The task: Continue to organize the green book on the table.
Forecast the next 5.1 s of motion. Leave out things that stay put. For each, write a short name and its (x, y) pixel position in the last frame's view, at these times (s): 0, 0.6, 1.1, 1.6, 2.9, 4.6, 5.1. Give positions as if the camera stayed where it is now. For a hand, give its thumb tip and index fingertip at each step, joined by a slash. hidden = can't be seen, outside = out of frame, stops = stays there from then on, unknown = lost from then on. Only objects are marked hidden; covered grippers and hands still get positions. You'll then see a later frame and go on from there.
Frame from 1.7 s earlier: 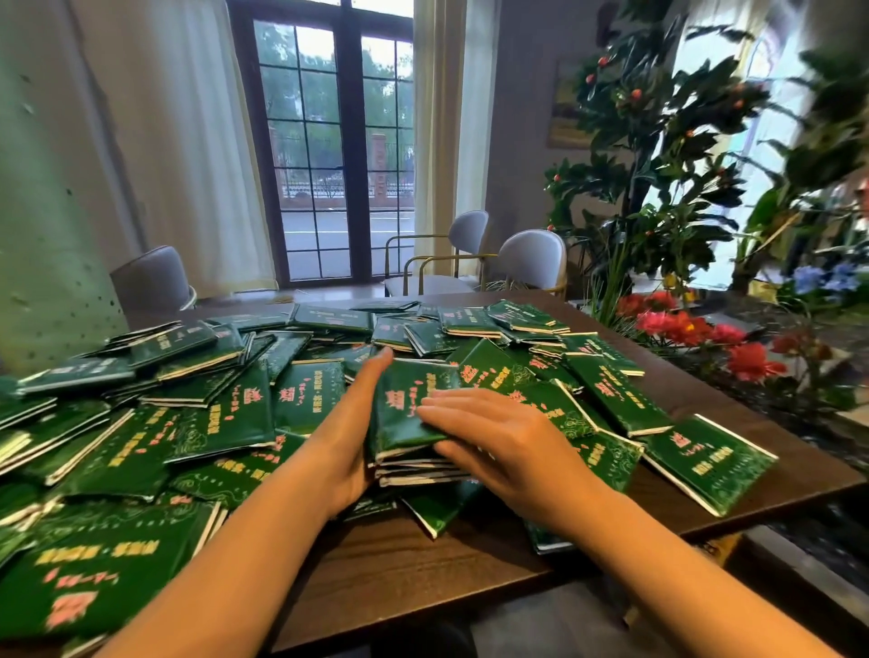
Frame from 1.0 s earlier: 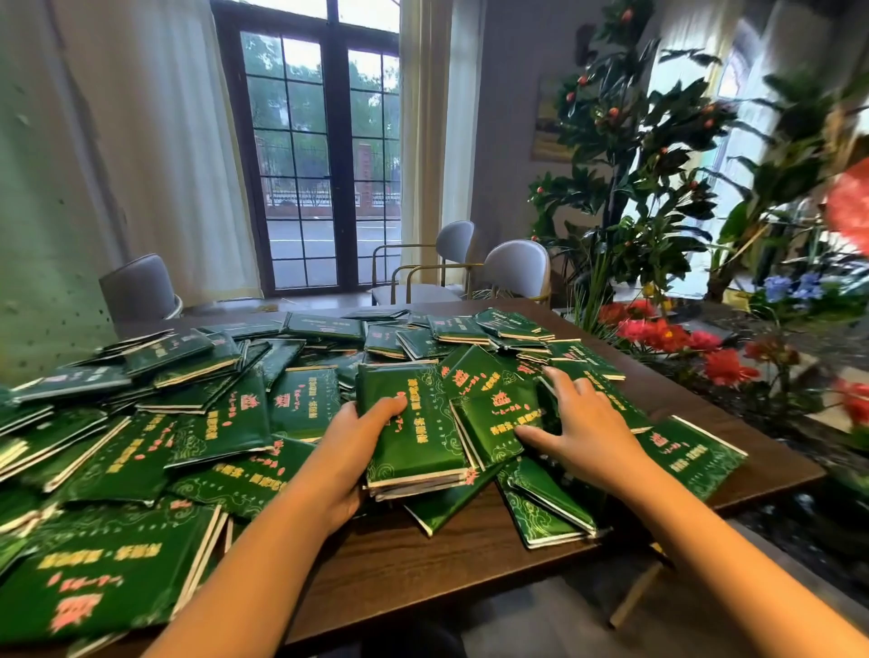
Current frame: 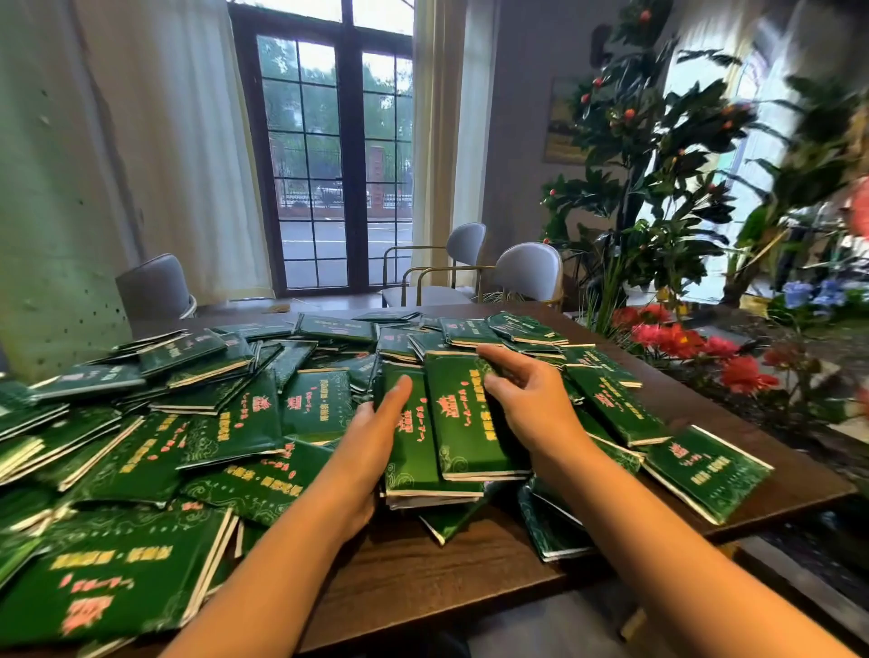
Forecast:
stack of green packets: (418, 448) (458, 427) (509, 435) (505, 437) (469, 427) (492, 481) (517, 477)
green packet: (618, 404) (618, 404) (622, 396) (630, 386) hidden hidden hidden
green packet: (604, 464) (604, 464) (604, 464) (604, 464) (579, 485) (512, 464) hidden
left hand: (422, 366)/(421, 399) (460, 400)/(470, 399) (482, 414)/(507, 430) (502, 409)/(515, 420) (478, 394)/(446, 399) (516, 421)/(460, 427) unknown
right hand: (483, 378)/(472, 345) (493, 365)/(480, 325) (607, 401)/(626, 379) (632, 387)/(634, 346) (577, 447)/(580, 413) (510, 430)/(524, 344) (590, 417)/(577, 380)

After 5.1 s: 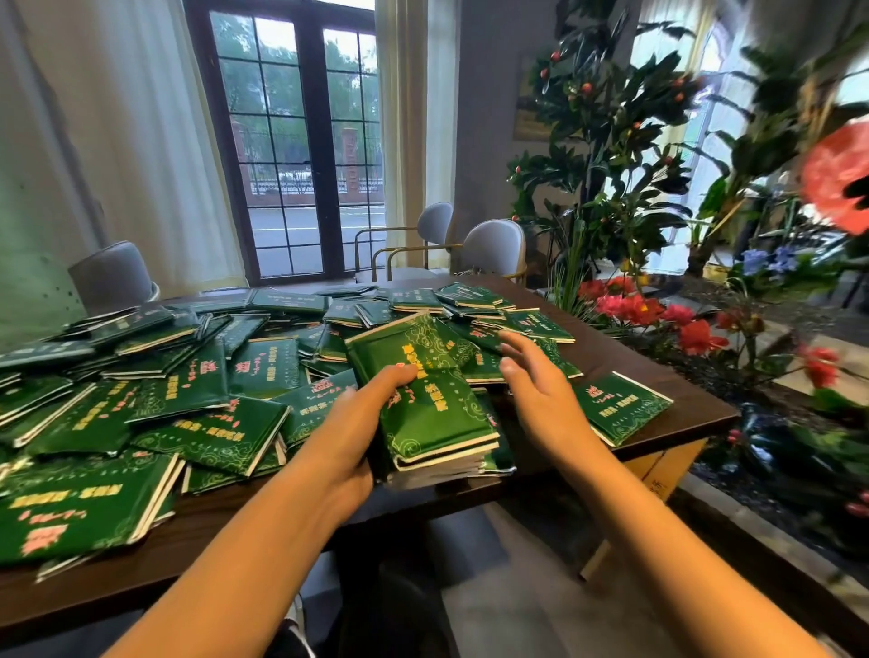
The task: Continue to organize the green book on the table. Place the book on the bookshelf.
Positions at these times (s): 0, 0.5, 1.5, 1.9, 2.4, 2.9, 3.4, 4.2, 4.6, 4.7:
stack of green packets: (432, 411) (453, 404) (447, 414) (414, 414) (234, 428) (16, 434) outside outside outside outside
green packet: (619, 407) (610, 405) (585, 428) (543, 381) (175, 348) hidden hidden hidden hidden hidden
right hand: (502, 359)/(495, 330) (584, 390)/(610, 375) (568, 464)/(553, 407) (553, 388)/(533, 374) (222, 392)/(194, 348) outside outside outside outside outside

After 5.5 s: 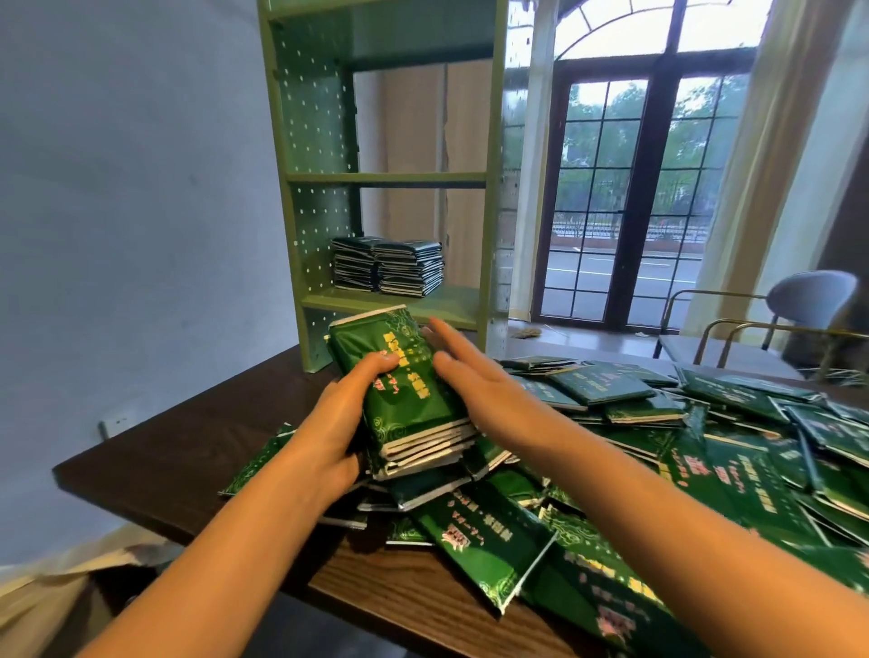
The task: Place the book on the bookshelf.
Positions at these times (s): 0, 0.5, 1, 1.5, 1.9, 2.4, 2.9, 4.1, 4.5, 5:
stack of green packets: (401, 391) (355, 390) (366, 386) (273, 376) (200, 370) (173, 411) (172, 406) (430, 279) stops
green packet: (468, 397) (458, 395) (438, 334) (277, 364) hidden hidden hidden hidden hidden hidden
left hand: (407, 358)/(421, 362) (358, 356)/(372, 366) (363, 344)/(380, 363) (269, 344)/(274, 347) (198, 363)/(187, 321) (144, 384)/(164, 359) (184, 406)/(169, 351) (446, 246)/(452, 267) (433, 239)/(438, 273) (385, 286)/(395, 309)
right hand: (431, 349)/(426, 311) (448, 407)/(477, 358) (441, 327)/(440, 297) (269, 345)/(281, 309) (187, 312)/(221, 314) (151, 388)/(208, 345) (142, 353)/(207, 343) (408, 283)/(426, 244) (424, 319)/(436, 243) (416, 307)/(431, 256)

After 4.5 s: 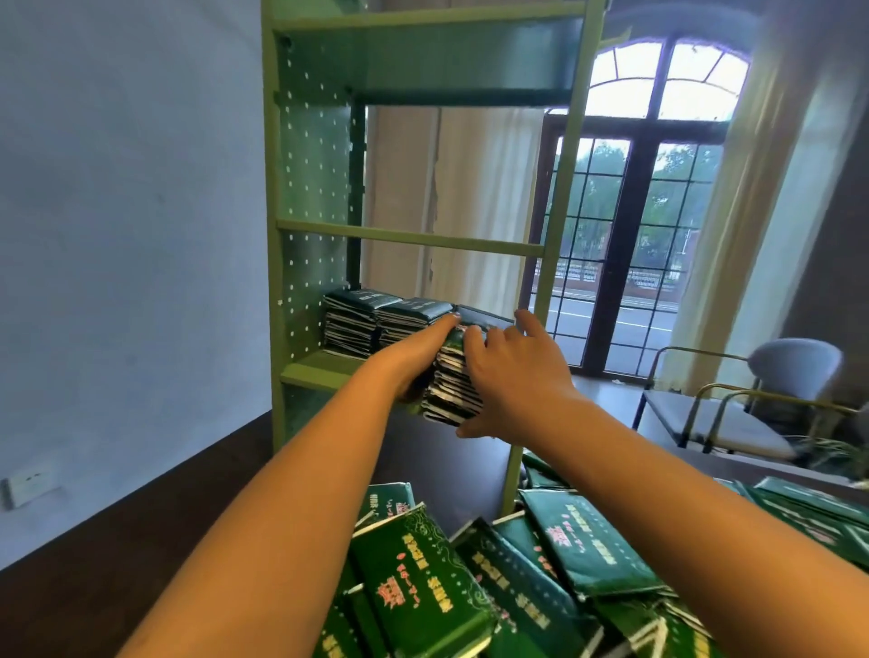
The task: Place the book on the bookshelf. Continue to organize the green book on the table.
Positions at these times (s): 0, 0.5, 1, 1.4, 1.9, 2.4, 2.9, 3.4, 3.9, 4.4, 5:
stack of green packets: (459, 369) (451, 369) (456, 349) (469, 340) (478, 348) stops
stack of green packets: hidden hidden hidden hidden hidden hidden (581, 539) (626, 505) (860, 606) (852, 619) (805, 594)
green packet: (587, 540) (587, 540) (587, 540) (587, 540) (587, 540) (587, 540) (587, 540) (735, 539) outside (802, 585) hidden
left hand: (460, 313)/(459, 352) (394, 366)/(402, 392) (393, 370)/(396, 394) (397, 370)/(399, 394) (420, 369)/(413, 388) (588, 521)/(561, 500) (614, 549)/(524, 464) (633, 507)/(610, 480) (864, 565)/(852, 559) (841, 592)/(837, 566) (808, 577)/(787, 541)
right hand: (449, 424)/(467, 322) (436, 402)/(458, 337) (456, 376)/(460, 312) (468, 372)/(467, 303) (454, 371)/(446, 316) (629, 554)/(602, 511) outside/(727, 550) (810, 594)/(791, 565) outside outside outside

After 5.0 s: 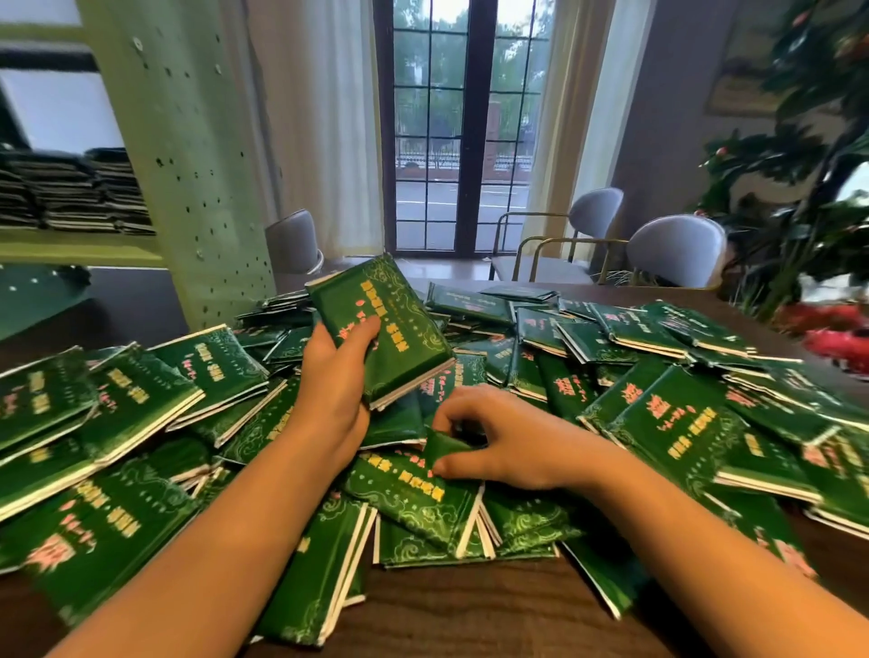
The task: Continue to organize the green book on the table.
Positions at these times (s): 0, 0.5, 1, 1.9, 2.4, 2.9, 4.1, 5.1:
stack of green packets: (380, 330) (413, 351) (426, 370) (492, 356) (477, 361) (469, 359) (454, 341) (505, 371)
green packet: (418, 488) (504, 310) (441, 348) hidden hidden hidden hidden hidden
green packet: hidden hidden hidden (586, 336) (560, 344) (576, 310) hidden hidden
green packet: hidden hidden hidden hidden hidden (538, 430) (524, 432) (510, 357)
left hand: (376, 315)/(374, 295) (410, 333)/(416, 321) (415, 317)/(463, 342) (488, 338)/(506, 343) (474, 342)/(489, 343) (467, 341)/(473, 337) (444, 307)/(449, 313) (512, 335)/(502, 328)
right hand: (426, 465)/(442, 452) (507, 317)/(521, 298) (432, 390)/(420, 343) (578, 327)/(579, 325) (546, 349)/(576, 298) (580, 295)/(570, 290) (527, 404)/(530, 363) (507, 295)/(497, 255)

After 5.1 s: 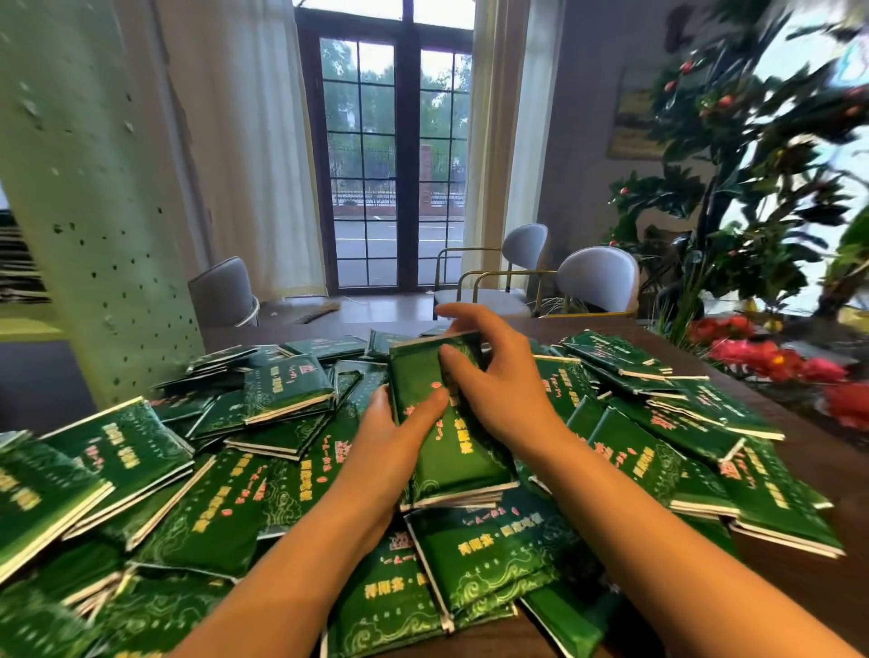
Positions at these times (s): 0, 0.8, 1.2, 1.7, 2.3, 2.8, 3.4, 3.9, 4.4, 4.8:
stack of green packets: (448, 423) (486, 465) (465, 443) (446, 434) (449, 464) (457, 454) (470, 448) (480, 459) (476, 457) (475, 454)
green packets: (627, 448) (603, 472) (584, 450) (599, 380) (517, 381) (525, 362) (468, 446) hidden hidden hidden
left hand: (451, 388)/(442, 379) (493, 432)/(494, 430) (466, 413)/(466, 414) (444, 402)/(436, 400) (451, 367)/(429, 378) (462, 413)/(466, 416) (462, 394)/(491, 420) (488, 432)/(494, 423) (486, 426)/(494, 423) (483, 419)/(491, 422)
right hand: (444, 347)/(431, 309) (602, 472)/(604, 396) (602, 442)/(606, 361) (617, 375)/(616, 325) (531, 384)/(538, 351) (551, 371)/(577, 349) (464, 386)/(488, 320) (585, 390)/(579, 367) (657, 432)/(656, 436) (637, 453)/(661, 389)

